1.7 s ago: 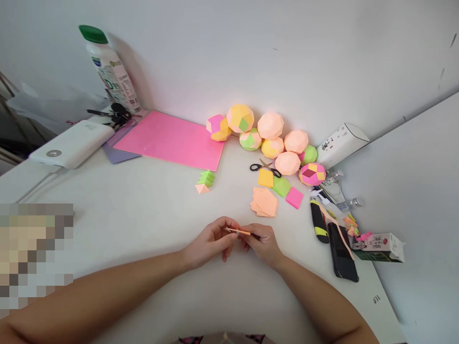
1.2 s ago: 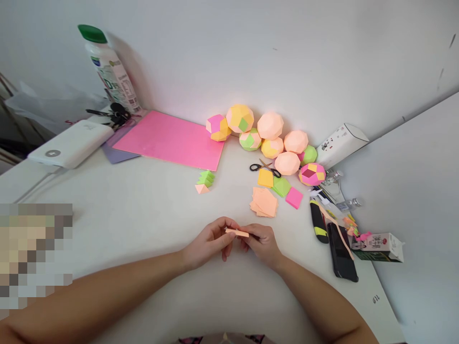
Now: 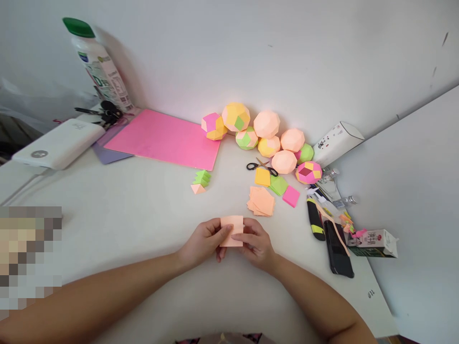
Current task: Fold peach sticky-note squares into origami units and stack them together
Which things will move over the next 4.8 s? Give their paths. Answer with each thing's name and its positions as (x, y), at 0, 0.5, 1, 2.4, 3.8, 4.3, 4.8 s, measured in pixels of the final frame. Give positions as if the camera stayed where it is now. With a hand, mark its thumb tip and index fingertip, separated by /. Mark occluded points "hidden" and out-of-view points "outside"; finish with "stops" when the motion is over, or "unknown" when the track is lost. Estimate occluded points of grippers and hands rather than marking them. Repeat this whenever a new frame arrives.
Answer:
left hand: (233, 225)/(231, 236) (235, 228)/(235, 238) (237, 234)/(231, 242) (237, 232)/(236, 236) (239, 236)/(229, 254) (238, 240)/(231, 253) (238, 238)/(231, 249)
right hand: (239, 243)/(232, 237) (240, 235)/(235, 237) (240, 236)/(238, 236) (241, 230)/(243, 239) (242, 230)/(243, 242) (241, 242)/(239, 242) (240, 239)/(238, 237)

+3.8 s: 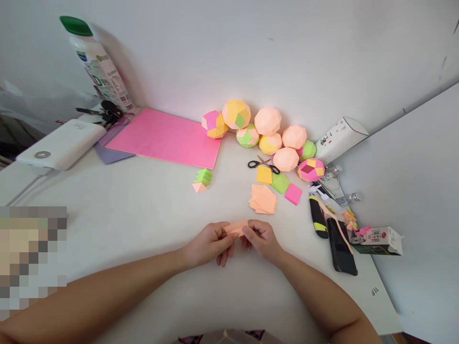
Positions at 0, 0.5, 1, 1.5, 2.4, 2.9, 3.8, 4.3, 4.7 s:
peach sticky-note square: (237, 229) (239, 232) (237, 229) (244, 229) (239, 220) (242, 227) (237, 238) (241, 227) (240, 226)
left hand: (242, 234)/(232, 252) (240, 238)/(233, 251) (240, 237)/(233, 247) (237, 239)/(232, 243) (234, 222)/(230, 224) (235, 224)/(238, 233) (238, 232)/(230, 236) (232, 220)/(228, 228) (236, 227)/(240, 221)
right hand: (244, 228)/(245, 240) (243, 240)/(242, 240) (242, 237)/(240, 235) (246, 233)/(245, 236) (251, 231)/(252, 222) (247, 229)/(246, 232) (239, 236)/(250, 243) (242, 236)/(246, 234) (248, 233)/(242, 233)

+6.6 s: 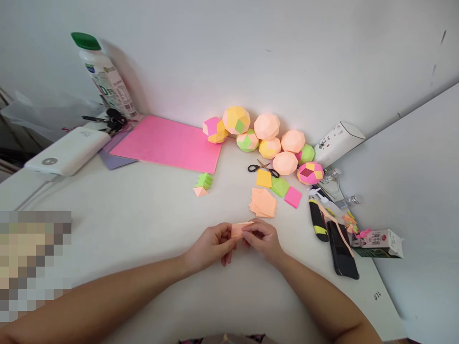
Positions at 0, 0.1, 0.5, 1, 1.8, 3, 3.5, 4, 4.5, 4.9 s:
left hand: (241, 236)/(238, 241) (241, 236)/(235, 244) (241, 234)/(234, 244) (240, 236)/(234, 244) (240, 232)/(237, 236) (241, 236)/(236, 245) (237, 244)/(234, 249) (239, 238)/(234, 241) (237, 241)/(233, 243) (240, 232)/(225, 230)
right hand: (244, 234)/(242, 235) (244, 234)/(242, 235) (242, 237)/(241, 234) (242, 235)/(243, 236) (245, 229)/(242, 227) (243, 232)/(243, 243) (240, 244)/(240, 244) (251, 233)/(253, 236) (246, 235)/(243, 240) (244, 237)/(243, 241)

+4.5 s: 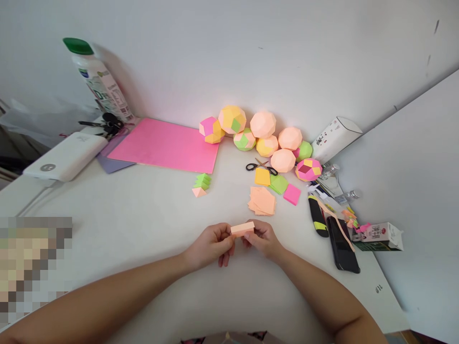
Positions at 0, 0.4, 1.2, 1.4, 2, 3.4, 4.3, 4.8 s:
peach sticky-note square: (242, 228) (240, 230) (241, 225) (243, 227) (242, 234) (237, 238) stops
left hand: (237, 239)/(233, 242) (239, 230)/(224, 229) (237, 226)/(239, 225) (238, 231)/(243, 234) (237, 233)/(227, 241) (239, 240)/(245, 226) (239, 241)/(234, 255) (241, 240)/(235, 256)
right hand: (245, 233)/(243, 238) (244, 235)/(242, 239) (245, 232)/(244, 227) (245, 232)/(245, 232) (241, 234)/(249, 235) (244, 233)/(244, 235) stops

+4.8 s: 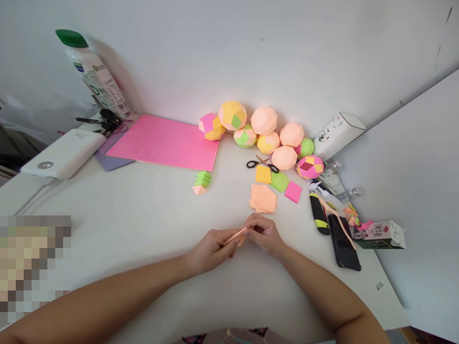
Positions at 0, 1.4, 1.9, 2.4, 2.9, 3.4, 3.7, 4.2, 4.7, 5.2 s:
left hand: (242, 238)/(236, 254) (240, 237)/(240, 253) (238, 233)/(237, 243) (239, 232)/(237, 238) (238, 231)/(234, 236) (233, 226)/(227, 233) (234, 228)/(232, 231) (232, 231)/(227, 235) (239, 237)/(232, 244) (232, 233)/(227, 238)
right hand: (244, 231)/(245, 233) (244, 233)/(247, 234) (251, 224)/(246, 231) (243, 234)/(240, 232) (243, 235)/(238, 238) (243, 232)/(240, 237) (242, 234)/(240, 239) (245, 234)/(246, 241) (242, 240)/(241, 240) (246, 236)/(250, 235)

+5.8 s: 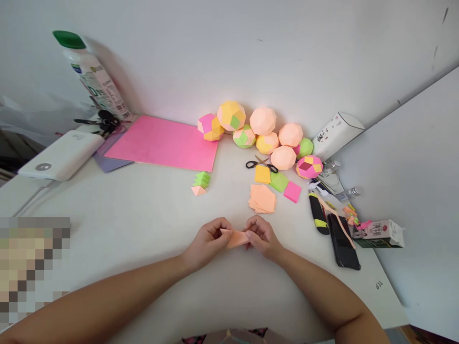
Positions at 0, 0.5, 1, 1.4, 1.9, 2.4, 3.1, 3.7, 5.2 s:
left hand: (233, 231)/(228, 237) (229, 225)/(226, 229) (231, 225)/(226, 222) (232, 228)/(232, 225) (233, 234)/(239, 219) (236, 232)/(242, 231) (236, 233)/(240, 240) stops
right hand: (245, 235)/(247, 233) (244, 232)/(249, 235) (244, 233)/(244, 234) (239, 236)/(237, 220) (240, 236)/(243, 238) (243, 232)/(247, 232) (244, 230)/(246, 229) (245, 230)/(247, 230) (246, 229)/(246, 234)

